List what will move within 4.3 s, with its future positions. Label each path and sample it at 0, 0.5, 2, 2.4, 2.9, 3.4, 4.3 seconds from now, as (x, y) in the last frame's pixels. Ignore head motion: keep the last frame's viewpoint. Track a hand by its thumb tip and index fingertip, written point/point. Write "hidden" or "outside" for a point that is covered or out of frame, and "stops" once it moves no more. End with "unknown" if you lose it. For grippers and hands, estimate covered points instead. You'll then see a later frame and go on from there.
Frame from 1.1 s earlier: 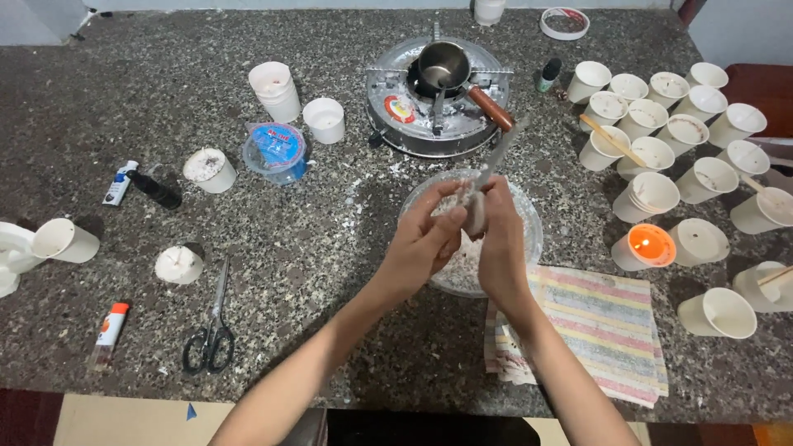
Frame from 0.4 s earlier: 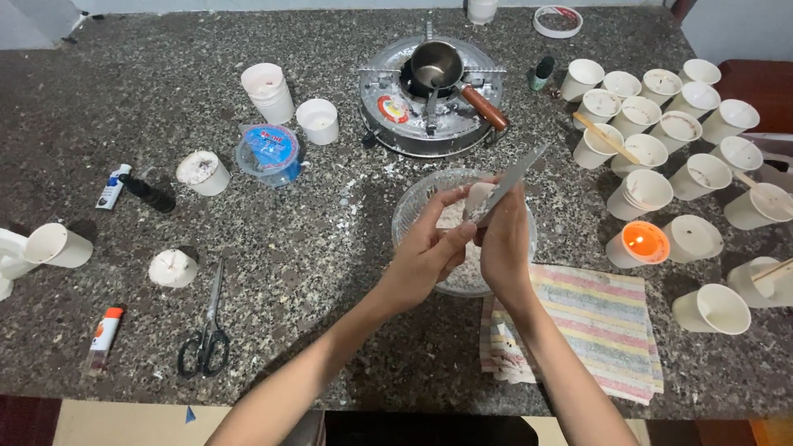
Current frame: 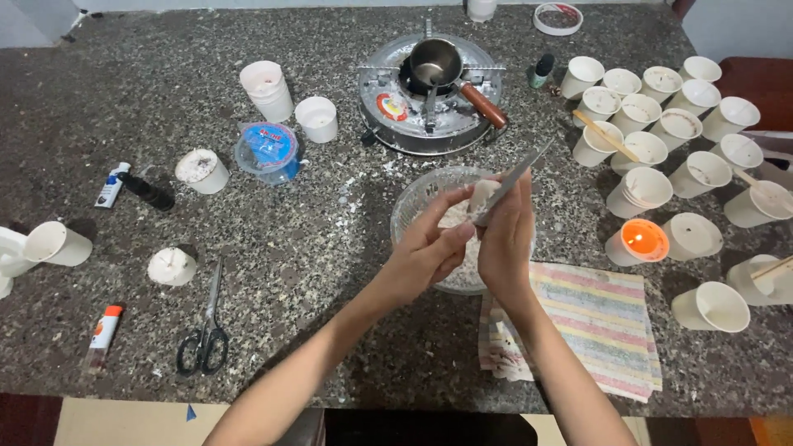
knife with orange handle: (482, 216) (469, 209) (459, 205) (459, 198) (478, 209) (484, 215) (453, 200)
white wax piece: (484, 195) (476, 208) (470, 204) (465, 198) (480, 188) (488, 192) (465, 198)
left hand: (469, 223)/(481, 196) (457, 214)/(471, 205) (451, 206)/(451, 209) (446, 201)/(451, 194) (467, 218)/(473, 188) (469, 224)/(476, 198) (445, 200)/(445, 199)
right hand: (518, 186)/(486, 191) (500, 195)/(476, 199) (486, 204)/(475, 198) (478, 186)/(459, 201) (519, 178)/(465, 202) (525, 181)/(485, 188) (465, 208)/(469, 187)

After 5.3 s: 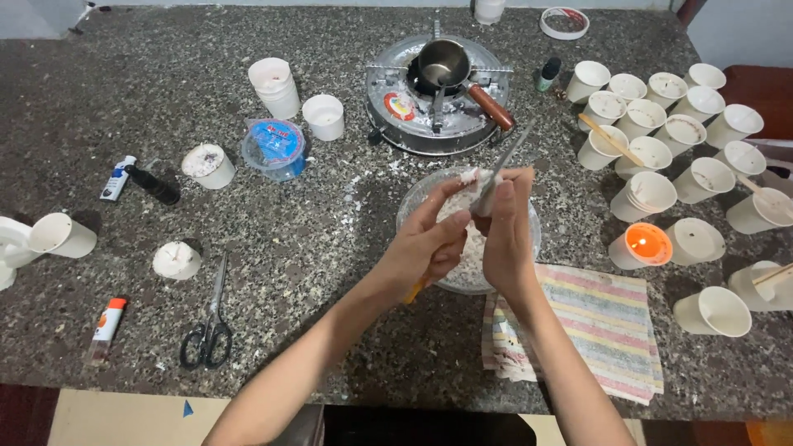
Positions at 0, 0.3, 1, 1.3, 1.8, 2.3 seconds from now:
knife with orange handle: (476, 206) (484, 210) (481, 207) (477, 208) (458, 200) (453, 202)
left hand: (464, 212)/(475, 182) (470, 218)/(479, 186) (468, 216)/(481, 198) (464, 214)/(474, 200) (445, 189)/(476, 189) (452, 203)/(460, 209)
right hand: (514, 185)/(487, 184) (511, 190)/(490, 188) (514, 186)/(493, 180) (495, 198)/(489, 189) (474, 182)/(483, 169) (506, 172)/(502, 200)

